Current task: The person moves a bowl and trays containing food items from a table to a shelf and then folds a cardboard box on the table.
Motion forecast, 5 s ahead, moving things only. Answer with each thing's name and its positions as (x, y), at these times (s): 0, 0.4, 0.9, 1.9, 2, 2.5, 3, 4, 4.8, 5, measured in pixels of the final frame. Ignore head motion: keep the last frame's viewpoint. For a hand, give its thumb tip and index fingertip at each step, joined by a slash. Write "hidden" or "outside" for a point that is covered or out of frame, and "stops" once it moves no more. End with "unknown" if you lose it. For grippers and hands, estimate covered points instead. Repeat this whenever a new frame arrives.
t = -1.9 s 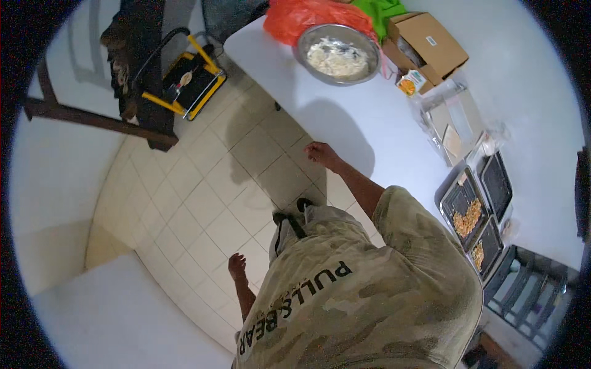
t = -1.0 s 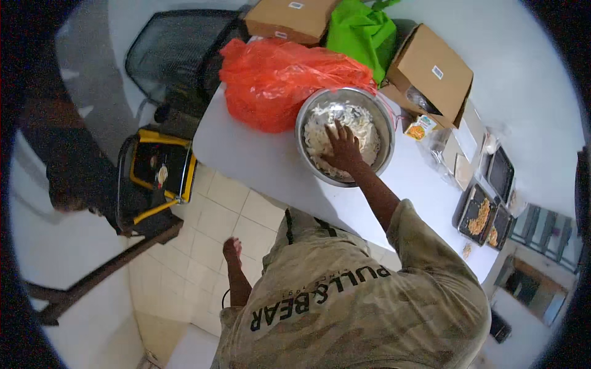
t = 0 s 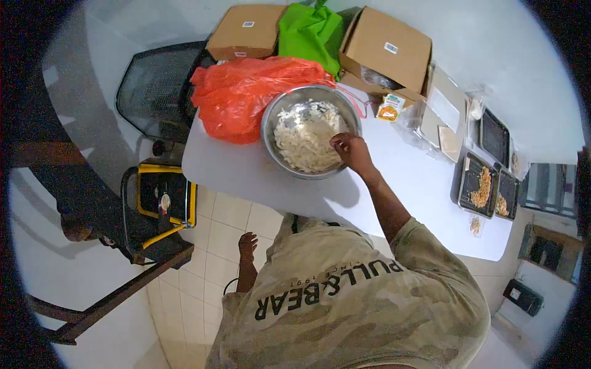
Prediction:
left hand: (247, 235)/(250, 234) (276, 245)/(278, 242) (321, 258)/(322, 256) (406, 264)/(402, 263) (426, 262)/(419, 257) (425, 268)/(416, 263) (430, 215)/(423, 208) (481, 147)/(474, 141) (479, 146)/(464, 134) (480, 147)/(470, 134)
right hand: (335, 144)/(335, 142) (354, 153)/(350, 144) (431, 237)/(431, 233) (496, 252)/(492, 251) (502, 248)/(499, 247) (509, 239)/(510, 236) (476, 240)/(468, 245) (497, 252)/(491, 253) (515, 227)/(513, 230) (516, 227)/(514, 231)

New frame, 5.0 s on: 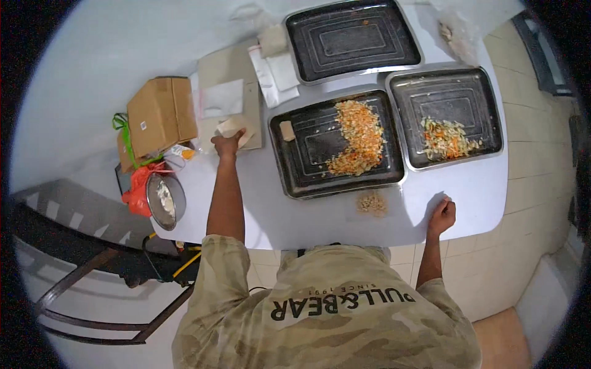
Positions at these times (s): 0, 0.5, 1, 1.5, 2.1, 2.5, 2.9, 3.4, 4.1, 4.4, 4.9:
square pack of beige pastry wrappers: (235, 130) (232, 132) (234, 132) (237, 132) (236, 131) (233, 130) (215, 157) (252, 214) (258, 242) (221, 249) (194, 250)
left hand: (243, 134)/(215, 139) (238, 137)/(218, 136) (239, 135)/(212, 139) (243, 132)/(218, 136) (230, 135)/(230, 133) (224, 138)/(224, 135) (204, 177)/(204, 172) (229, 254)/(236, 233) (235, 263)/(237, 256) (197, 270)/(201, 264) (173, 267)/(177, 261)
right hand: (446, 198)/(442, 208) (445, 198)/(442, 208) (445, 201)/(441, 209) (447, 200)/(443, 210) (449, 205)/(444, 213) (453, 213)/(446, 219) (394, 242)/(383, 247) (295, 248)/(282, 233) (249, 262)/(251, 252) (210, 269)/(211, 259) (182, 270)/(184, 260)

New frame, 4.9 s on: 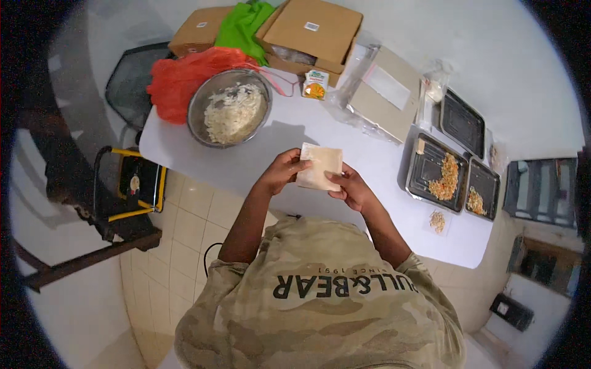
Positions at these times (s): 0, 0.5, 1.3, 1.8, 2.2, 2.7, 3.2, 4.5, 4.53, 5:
steel bowl with white food: (230, 108) (230, 108) (234, 96) (226, 99) stops
square pack of beige pastry wrappers: (319, 167) (345, 167) (402, 196) (443, 204) (476, 185) (497, 175) (493, 180) stops
clear plastic sheet with pale chopped pieces: (437, 221) (437, 221) (437, 221) (437, 221) (437, 221) (437, 221) (437, 221) (440, 209) (441, 209) (450, 220)
left hand: (311, 162)/(313, 159) (326, 148)/(330, 149) (274, 118)/(290, 122) (370, 150)/(382, 153) (381, 201)/(386, 201) (397, 209)/(397, 206) (404, 201)/(406, 200) (456, 209)/(453, 211) (456, 209)/(453, 211) (473, 223)/(471, 224)
right hand: (331, 176)/(327, 166) (368, 174)/(368, 163) (437, 215)/(436, 208) (477, 213)/(474, 208) (501, 195)/(500, 191) (512, 183)/(511, 180) (509, 187)/(506, 186) (472, 219)/(470, 219) (473, 219)/(471, 220) (483, 224)/(479, 227)

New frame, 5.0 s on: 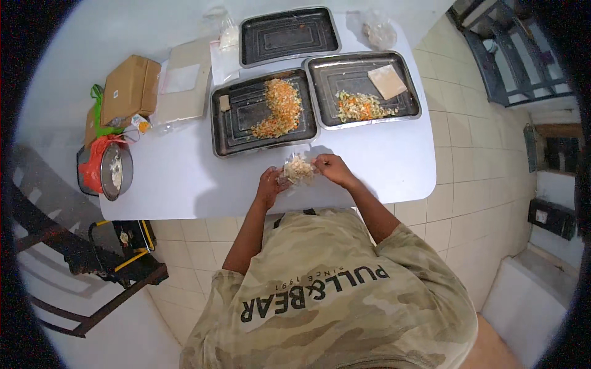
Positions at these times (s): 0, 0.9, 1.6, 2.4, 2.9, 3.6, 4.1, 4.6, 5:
steel bowl with white food: (115, 170) (115, 170) (115, 170) (115, 170) (115, 170) (116, 179) (146, 188) (148, 194) (148, 194)
metal tray with orange chopped vegetables and a small roll: (263, 111) (263, 111) (263, 111) (263, 111) (263, 111) (242, 132) (256, 152) stops
metal tray with chopped cabbage and carrot: (363, 89) (363, 89) (363, 89) (363, 89) (363, 89) (363, 89) (363, 89) (363, 89) (352, 94)
clear plastic sheet with pale chopped pieces: (298, 169) (353, 78) (346, 77) stops
left hand: (280, 170)/(281, 172) (339, 59)/(340, 62) (312, 107)/(311, 107) (200, 246)/(202, 243) (112, 222)/(122, 216) (111, 193)/(117, 190) (153, 210)/(157, 206) (190, 180)/(198, 177) (219, 176)/(217, 170)
right hand: (313, 161)/(315, 166) (371, 60)/(367, 64) (359, 143)/(360, 137) (342, 73)/(345, 71) (220, 194)/(224, 193) (219, 163)/(220, 164) (266, 174)/(274, 172) (376, 102)/(383, 98) (396, 127)/(400, 129)

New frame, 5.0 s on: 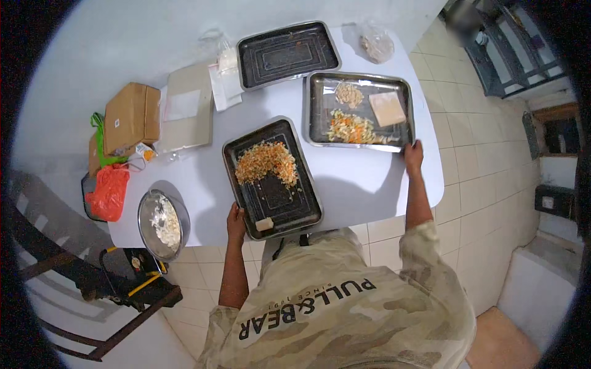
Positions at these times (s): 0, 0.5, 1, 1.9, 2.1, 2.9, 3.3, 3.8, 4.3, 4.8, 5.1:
metal tray with orange chopped vegetables and a small roll: (272, 179) (272, 173) (276, 158) (272, 173) (274, 178) (256, 195) (249, 198) (253, 202) (275, 206) (267, 222) (261, 219)
metal tray with chopped cabbage and carrot: (359, 112) (355, 125) (355, 125) (354, 128) (350, 138) (321, 167) (322, 169) (335, 164) (346, 162) (340, 159) (334, 156)
left hand: (241, 208)/(237, 202) (242, 204)/(239, 197) (248, 191)/(242, 191) (244, 207)/(240, 202) (242, 211)/(237, 204) (236, 229)/(236, 223) (225, 242)/(224, 235) (245, 248)/(245, 246) (276, 254)/(269, 246) (289, 267)/(283, 260) (281, 264)/(271, 257)
right hand: (407, 144)/(410, 144) (387, 105)/(389, 107) (372, 51)/(373, 49) (385, 102)/(388, 102) (380, 117)/(383, 113) (338, 229)/(336, 229) (315, 221)/(315, 223) (336, 215)/(341, 216) (347, 208)/(336, 210) (319, 209)/(312, 208) (319, 205)/(311, 205)

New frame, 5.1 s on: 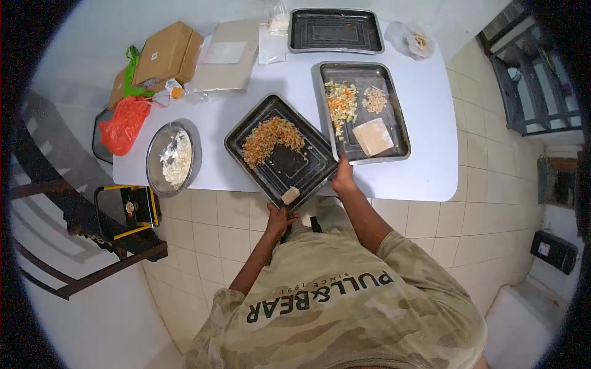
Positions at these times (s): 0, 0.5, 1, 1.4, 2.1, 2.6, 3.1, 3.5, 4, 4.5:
steel bowl with white food: (171, 159) (171, 159) (171, 159) (171, 159) (168, 155) (174, 143) (190, 143) (196, 142) (228, 122) (243, 155)
metal tray with orange chopped vegetables and a small roll: (281, 153) (272, 151) (268, 150) (273, 146) (277, 131) (286, 126) (295, 126) (292, 126) (335, 108) (336, 101)
metal tray with chopped cabbage and carrot: (363, 113) (358, 108) (357, 107) (362, 114) (366, 112) (373, 117) (383, 125) (382, 120) (410, 101) (401, 57)
square pack of beige pastry wrappers: (373, 137) (373, 137) (373, 137) (373, 137) (384, 139) (394, 153) (394, 156) (392, 149) (422, 128) (427, 82)
clear plastic sheet with pale chopped pieces: (375, 100) (375, 100) (375, 100) (375, 100) (378, 105) (387, 113) (393, 123) (392, 115) (419, 100) (409, 51)
left hand: (285, 208)/(277, 200) (275, 203)/(284, 200) (275, 209)/(277, 206) (232, 197)/(243, 197) (159, 182)/(169, 178) (160, 169)/(164, 167) (174, 173)/(177, 170) (181, 173)/(185, 169) (212, 160)/(215, 158) (230, 190)/(230, 187)
right hand: (340, 152)/(331, 152) (338, 150)/(331, 154) (335, 149)/(331, 160) (337, 155)/(332, 162) (338, 150)/(331, 152) (341, 151)/(334, 150) (350, 155)/(343, 153) (353, 150)/(345, 149) (388, 126)/(377, 120) (388, 89)/(375, 87)

